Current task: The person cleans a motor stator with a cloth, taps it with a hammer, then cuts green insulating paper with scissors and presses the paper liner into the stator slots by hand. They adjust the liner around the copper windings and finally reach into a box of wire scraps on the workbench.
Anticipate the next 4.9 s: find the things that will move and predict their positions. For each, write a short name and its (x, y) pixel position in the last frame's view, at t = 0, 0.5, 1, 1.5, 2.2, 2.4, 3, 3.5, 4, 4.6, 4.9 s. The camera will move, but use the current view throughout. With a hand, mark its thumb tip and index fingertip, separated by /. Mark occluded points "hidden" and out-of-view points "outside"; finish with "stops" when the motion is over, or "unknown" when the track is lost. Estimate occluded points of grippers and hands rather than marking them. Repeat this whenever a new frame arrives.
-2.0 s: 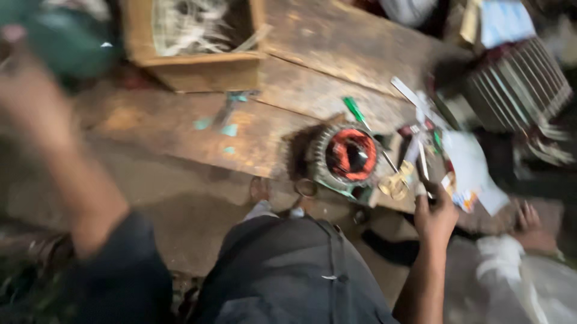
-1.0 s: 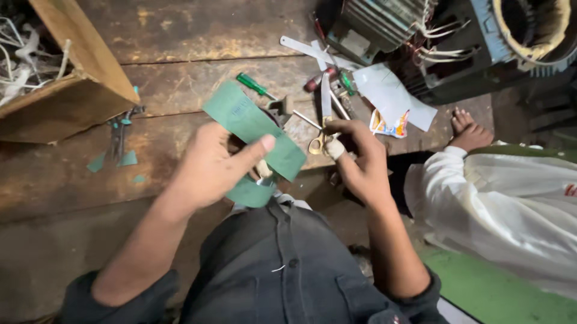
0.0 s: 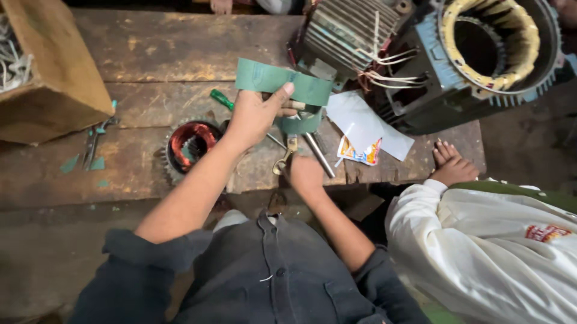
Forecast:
green insulating paper roll: (290, 93) (290, 89) (273, 61) (319, 87) (335, 123) stops
brass-handled scissors: (291, 147) (312, 172) (314, 166) (330, 116) (334, 141) (321, 144) (301, 153) (317, 151) (300, 142) (293, 164) (294, 181)
short green paper strip: hidden hidden hidden hidden (291, 86) (284, 98) (282, 108) (281, 118) (285, 158) (272, 166) (254, 178)
left hand: (294, 80)/(296, 77) (297, 66)/(298, 66) (292, 44)/(289, 50) (325, 64)/(325, 65) (292, 96)/(295, 86) (288, 97)/(264, 64) (284, 106)/(276, 106) (287, 126)/(276, 108) (283, 134)/(283, 131) (272, 139)/(271, 134) (260, 153)/(257, 146)
right hand: (276, 160)/(293, 158) (311, 199)/(303, 196) (316, 192)/(307, 186) (322, 144)/(313, 149) (321, 175)/(320, 179) (312, 187)/(310, 185) (292, 196)/(291, 193) (312, 191)/(315, 192) (293, 184)/(296, 184) (296, 209)/(303, 206) (305, 217)/(312, 207)

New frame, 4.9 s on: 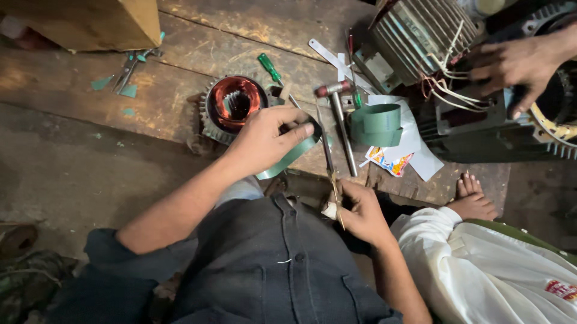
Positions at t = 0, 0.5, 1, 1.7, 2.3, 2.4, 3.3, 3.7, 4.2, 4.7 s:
brass-handled scissors: (331, 168) (323, 168) (308, 136) (310, 148) stops
short green paper strip: (293, 153) (272, 145) (254, 127) (234, 76) (238, 78) (241, 78) (214, 77) (216, 79) (225, 75) (224, 75)
left hand: (309, 130)/(305, 121) (288, 123)/(287, 120) (241, 105)/(239, 95) (214, 81)/(206, 60) (216, 82)/(215, 72) (216, 83)/(216, 71) (199, 91)/(195, 83) (208, 90)/(205, 87) (216, 83)/(214, 82) (218, 90)/(215, 83)
right hand: (325, 207)/(333, 199) (314, 191)/(319, 188) (295, 135)/(298, 120) (268, 87)/(260, 73) (276, 86)/(259, 72) (278, 88)/(261, 72) (249, 76)/(228, 68) (240, 80)/(225, 70) (253, 78)/(237, 72) (242, 75)/(231, 69)

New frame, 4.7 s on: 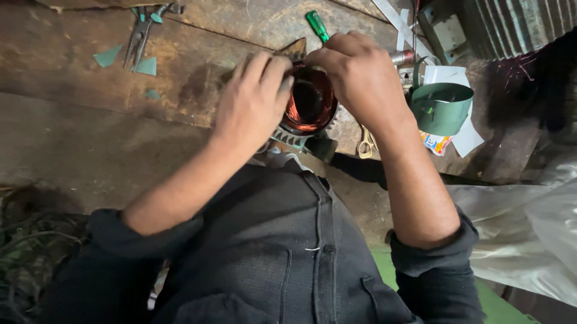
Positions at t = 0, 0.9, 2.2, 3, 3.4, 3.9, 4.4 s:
left hand: (291, 83)/(288, 74) (328, 119)/(335, 84) (294, 77)/(286, 68) (289, 67)/(268, 66) (280, 69)/(266, 71) (287, 70)/(271, 77) (292, 73)/(283, 66)
right hand: (328, 68)/(312, 58) (328, 63)/(322, 39) (341, 79)/(323, 64) (320, 73)/(324, 69) (323, 75)/(324, 72) (321, 70)/(326, 63) (336, 78)/(336, 72)

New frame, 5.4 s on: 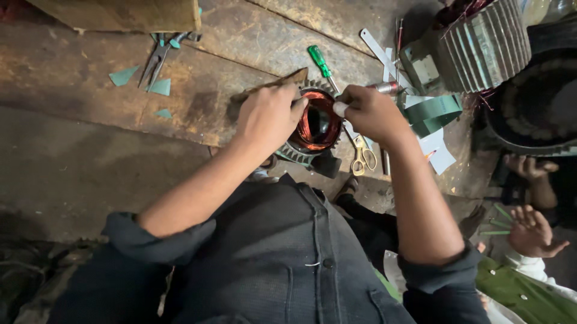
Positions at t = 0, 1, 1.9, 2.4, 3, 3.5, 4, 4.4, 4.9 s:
green insulating paper roll: (433, 114) (433, 114) (433, 114) (433, 114) (433, 114) (433, 114) (343, 144) (345, 137) (427, 127)
left hand: (304, 101)/(291, 103) (296, 118)/(285, 117) (289, 161)/(310, 134) (305, 151)/(300, 137) (303, 157)/(308, 134) (363, 118)/(364, 68) (286, 132)/(266, 101) (271, 173)/(256, 152) (279, 171)/(267, 154)
right hand: (337, 107)/(341, 101) (351, 99)/(354, 85) (350, 148)/(329, 129) (338, 137)/(327, 131) (353, 151)/(344, 127) (360, 175)/(370, 154) (364, 174)/(364, 150) (363, 164)/(359, 152) (424, 152)/(437, 143)

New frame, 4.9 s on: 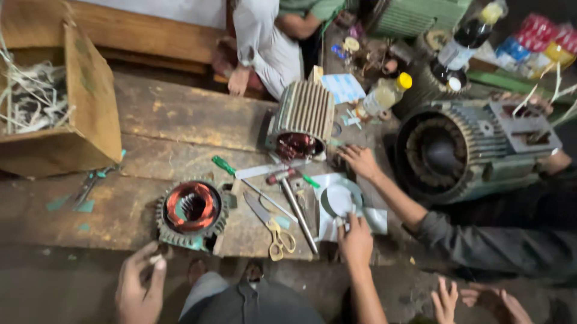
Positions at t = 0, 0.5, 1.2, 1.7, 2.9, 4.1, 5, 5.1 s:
brass-handled scissors: (270, 225) (270, 225) (259, 236) (209, 245) (198, 238) (193, 231) (268, 225) (268, 225)
left hand: (161, 259)/(151, 245) (173, 262)/(164, 246) (143, 242)/(141, 231) (175, 207)/(171, 189) (183, 200)/(187, 190) (194, 233)/(196, 222) (175, 241)/(186, 220) (176, 242)/(186, 222)
right hand: (339, 221)/(347, 210) (288, 256)/(295, 240) (266, 256)/(266, 259) (219, 286)/(225, 292) (212, 267)/(214, 279) (236, 260)/(239, 252) (234, 242)/(237, 208) (203, 256)/(205, 214)

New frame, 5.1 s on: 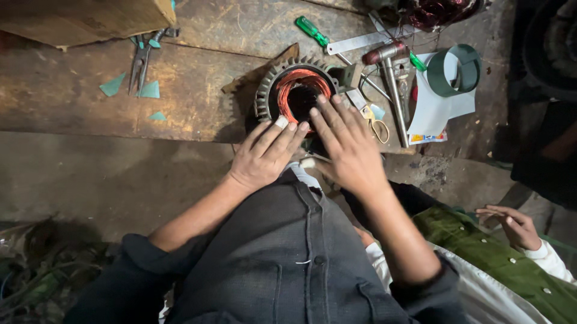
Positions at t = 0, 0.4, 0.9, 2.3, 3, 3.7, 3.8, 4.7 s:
left hand: (297, 143)/(310, 121) (304, 146)/(308, 123) (309, 146)/(309, 122) (320, 144)/(308, 109) (316, 140)/(302, 105) (274, 147)/(258, 109) (266, 145)/(245, 108) (299, 58)/(301, 46)
right hand: (319, 155)/(328, 110) (310, 156)/(322, 123) (310, 155)/(329, 119) (308, 158)/(329, 116) (309, 158)/(330, 116) (343, 122)/(407, 54) (293, 110)/(329, 38) (317, 106)/(311, 69)

